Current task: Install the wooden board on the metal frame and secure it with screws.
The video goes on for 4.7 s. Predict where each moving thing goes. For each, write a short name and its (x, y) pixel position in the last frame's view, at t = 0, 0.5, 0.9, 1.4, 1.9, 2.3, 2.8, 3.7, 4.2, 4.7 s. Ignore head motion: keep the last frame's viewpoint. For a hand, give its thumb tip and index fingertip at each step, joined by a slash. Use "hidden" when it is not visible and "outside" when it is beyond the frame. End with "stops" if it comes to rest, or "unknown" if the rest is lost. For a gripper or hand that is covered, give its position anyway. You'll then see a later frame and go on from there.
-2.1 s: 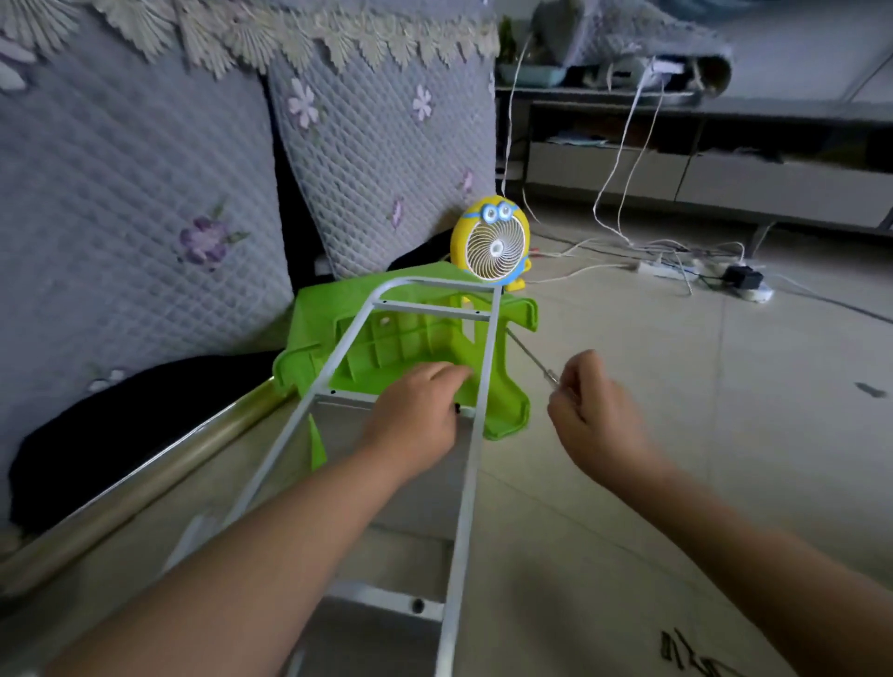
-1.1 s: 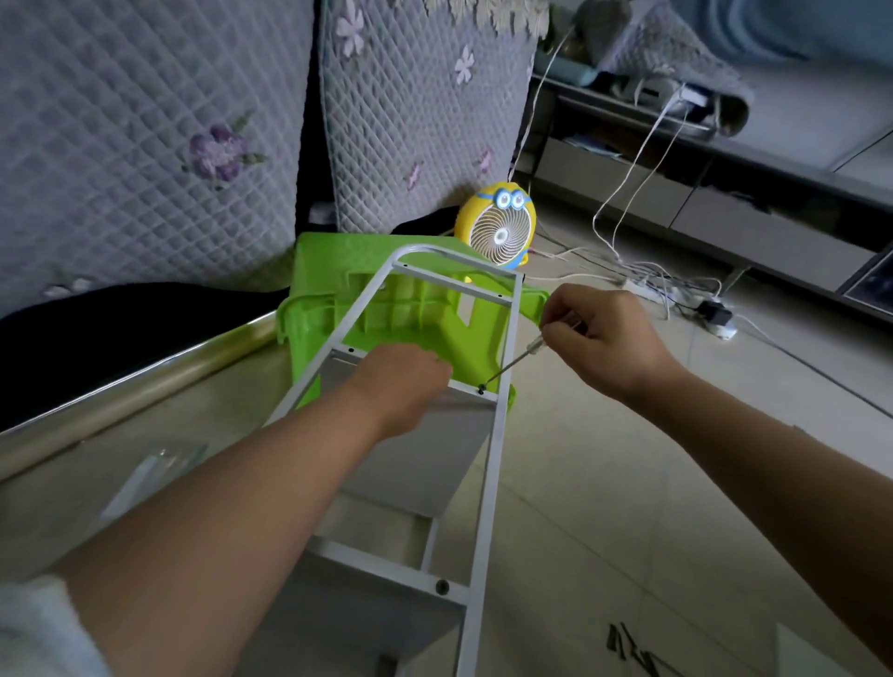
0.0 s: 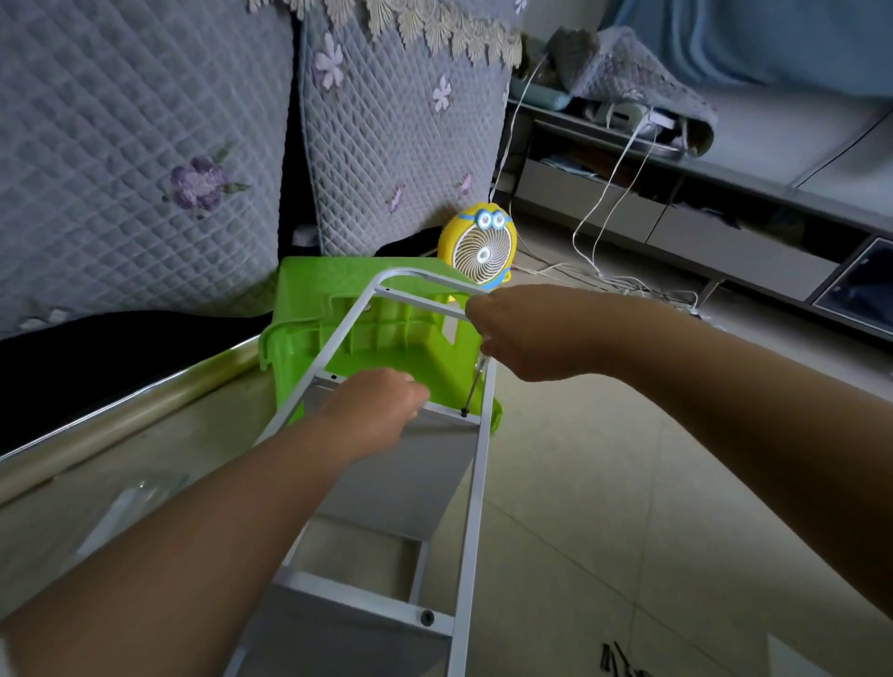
left hand: (409, 396)/(414, 394) (420, 396)/(419, 389) (417, 397)/(414, 395) (417, 398)/(418, 393) (417, 398)/(416, 393) (418, 397)/(419, 395) (417, 399)/(417, 397) (381, 398)/(373, 399) (397, 398)/(387, 391) (392, 396)/(391, 390)
right hand: (480, 344)/(484, 332) (464, 329)/(490, 329) (482, 340)/(483, 328) (477, 336)/(490, 336) (480, 335)/(485, 328) (475, 329)/(494, 333) (477, 339)/(487, 325) (485, 340)/(484, 333) (458, 349)/(489, 352) (489, 343)/(513, 357)

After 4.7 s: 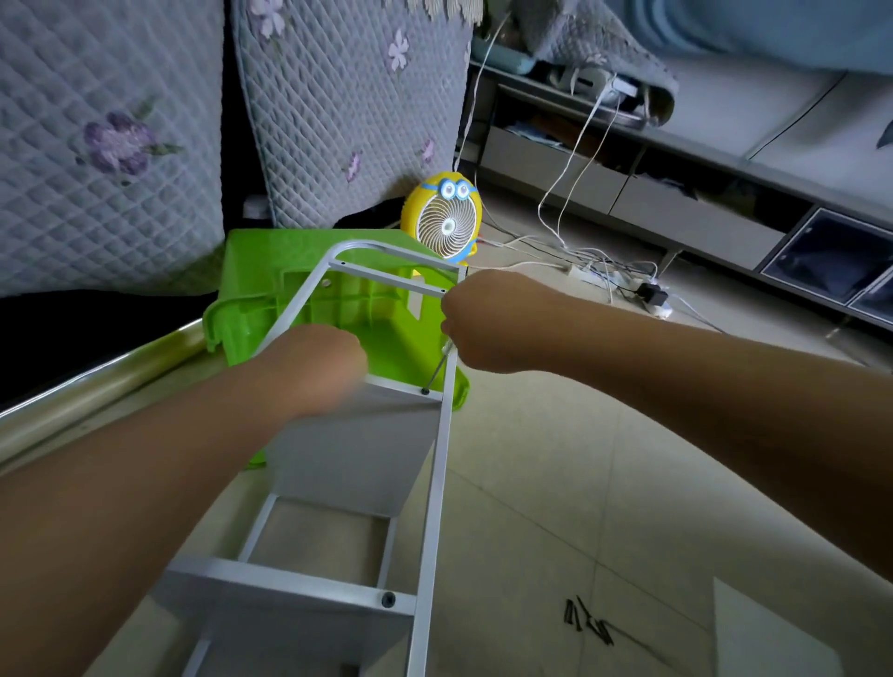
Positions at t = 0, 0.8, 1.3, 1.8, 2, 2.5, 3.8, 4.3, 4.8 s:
white metal shelf frame with boards: (338, 487) (337, 490) (337, 487) (333, 488) (333, 485) (320, 483) (305, 472) (312, 479) (303, 473)
thin screwdriver with clear handle: (449, 349) (452, 360) (435, 370) (442, 360) (463, 358) (550, 479) (564, 564) (555, 550) (555, 550)
left hand: (351, 374)/(350, 367) (350, 377)/(353, 367) (352, 375)/(351, 366) (334, 368)/(335, 375) (344, 368)/(339, 373) (453, 397)/(423, 381) (422, 390)/(411, 368) (427, 392)/(419, 373) (455, 381)/(422, 376)
right hand: (447, 315)/(472, 329) (452, 336)/(458, 332) (440, 340)/(432, 330) (439, 341)/(440, 318) (466, 343)/(490, 331) (568, 475)/(561, 480) (564, 589)/(571, 599) (574, 600)/(568, 594) (546, 479)/(539, 476)

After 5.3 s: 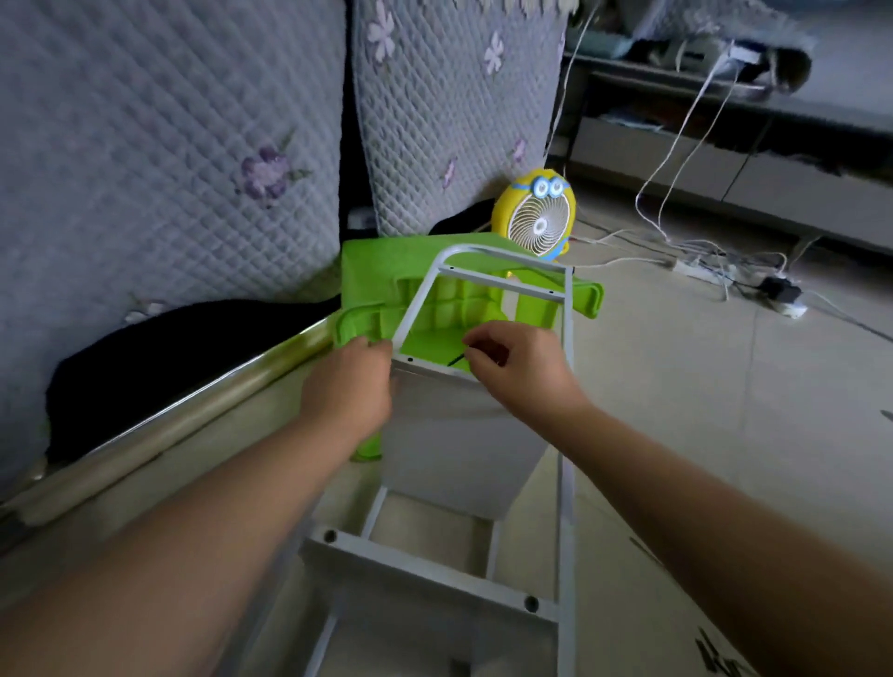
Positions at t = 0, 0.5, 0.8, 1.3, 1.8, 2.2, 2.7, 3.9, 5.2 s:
black screw: (456, 360) (413, 348) (419, 345) (416, 346) (424, 353) (412, 355) (404, 353) (391, 358) hidden
left hand: (392, 366)/(382, 353) (379, 380)/(379, 378) (380, 366)/(375, 367) (380, 361)/(372, 360) (391, 357)/(379, 363) (382, 360)/(361, 372) (371, 360)/(360, 381) (370, 360)/(362, 375) (361, 362)/(366, 367)
right hand: (472, 343)/(461, 334) (423, 331)/(417, 326) (429, 331)/(423, 329) (430, 333)/(423, 332) (437, 345)/(436, 347) (423, 345)/(417, 342) (409, 330)/(405, 332) (381, 344)/(384, 335) (401, 345)/(390, 348)

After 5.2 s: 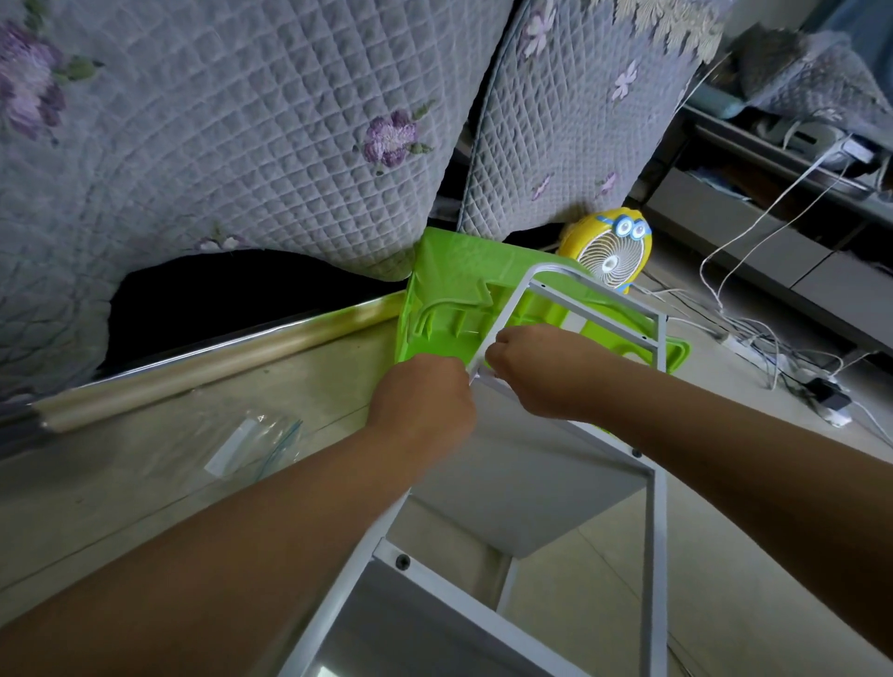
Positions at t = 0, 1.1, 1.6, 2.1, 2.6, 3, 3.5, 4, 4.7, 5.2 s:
white metal shelf frame with boards: (502, 519) (509, 520) (518, 520) (510, 519) (513, 517) (513, 518) (513, 518) (525, 522) (517, 522) (511, 521)
left hand: (454, 364)/(451, 369) (455, 364)/(450, 369) (459, 365)/(453, 371) (454, 362)/(448, 368) (449, 367)/(448, 368) (452, 365)/(449, 368) (477, 378)/(476, 383) (479, 386)/(484, 382) (466, 389)/(442, 391) (468, 392)/(474, 387)
right hand: (503, 359)/(484, 356) (504, 366)/(497, 366) (515, 361)/(497, 351) (484, 345)/(508, 359) (512, 350)/(507, 352) (509, 352)/(492, 351) (509, 356)/(503, 360) (510, 364)/(517, 357) (511, 352)/(488, 349) (488, 339)/(503, 356)

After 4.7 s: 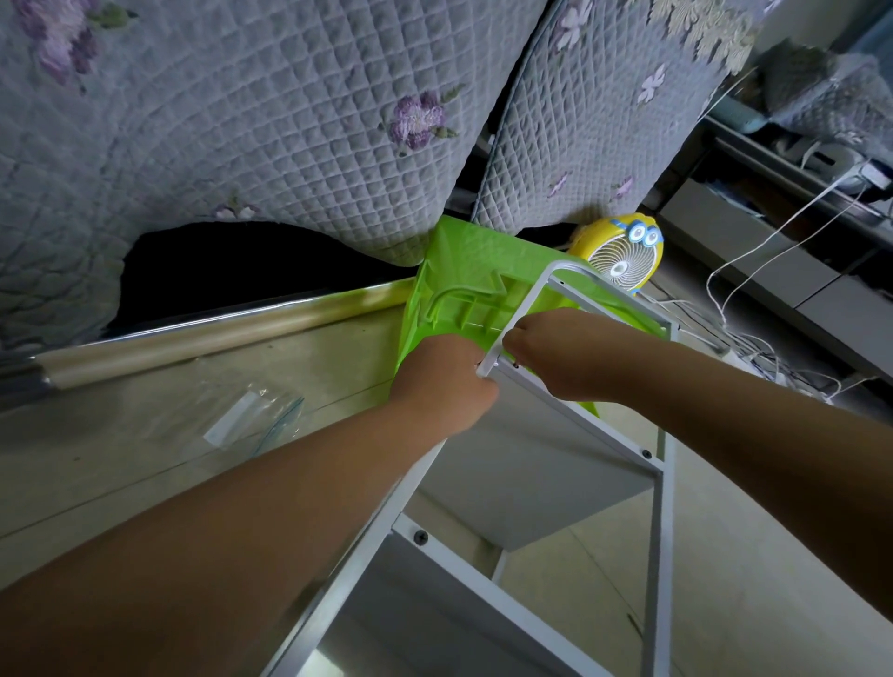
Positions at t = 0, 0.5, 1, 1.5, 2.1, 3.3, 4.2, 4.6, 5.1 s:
left hand: (476, 376)/(455, 374) (479, 378)/(483, 374) (485, 378)/(472, 392) (489, 383)/(488, 381) (498, 383)/(488, 385) (490, 381)/(478, 399) (497, 380)/(485, 388) (498, 382)/(488, 386) (491, 381)/(493, 380)
right hand: (524, 342)/(500, 338) (501, 328)/(514, 347) (526, 349)/(509, 350) (520, 349)/(516, 341) (561, 390)/(542, 376) (521, 340)/(514, 344) (544, 339)/(529, 340) (534, 360)/(526, 355) (543, 362)/(536, 363)

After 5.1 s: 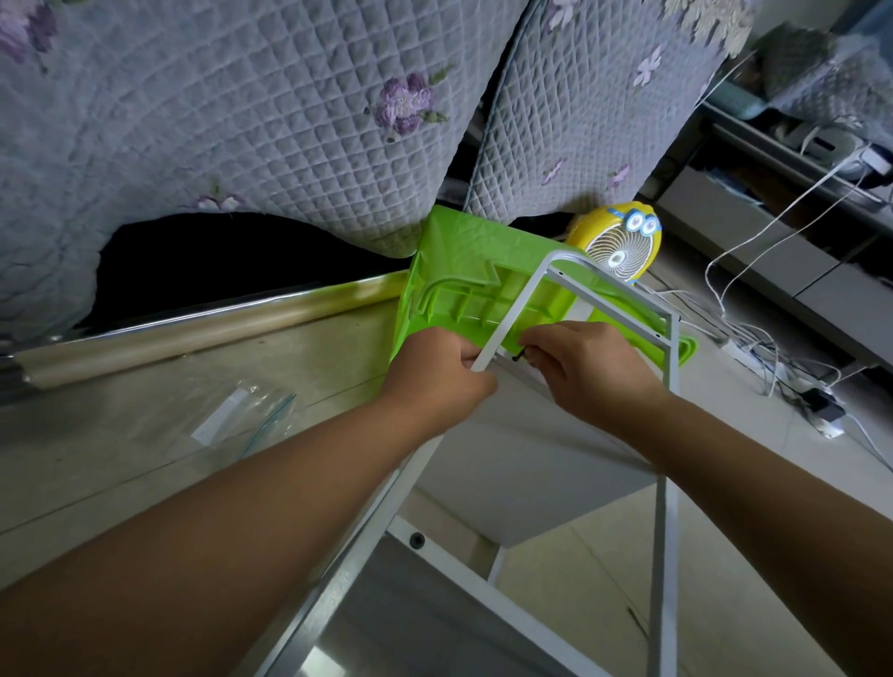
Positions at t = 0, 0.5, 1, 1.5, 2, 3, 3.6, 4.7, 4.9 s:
left hand: (483, 373)/(486, 372) (486, 373)/(482, 374) (495, 372)/(485, 371) (493, 372)/(486, 369) (478, 367)/(468, 376) (479, 373)/(483, 375) (477, 377)/(452, 395) (545, 382)/(509, 355) (712, 477)/(663, 455)
right hand: (537, 353)/(529, 354) (535, 345)/(525, 345) (534, 346)/(532, 358) (541, 359)/(538, 363) (516, 336)/(499, 333) (513, 352)/(525, 357) (511, 343)/(504, 330) (693, 416)/(681, 423) (750, 582)/(738, 591)

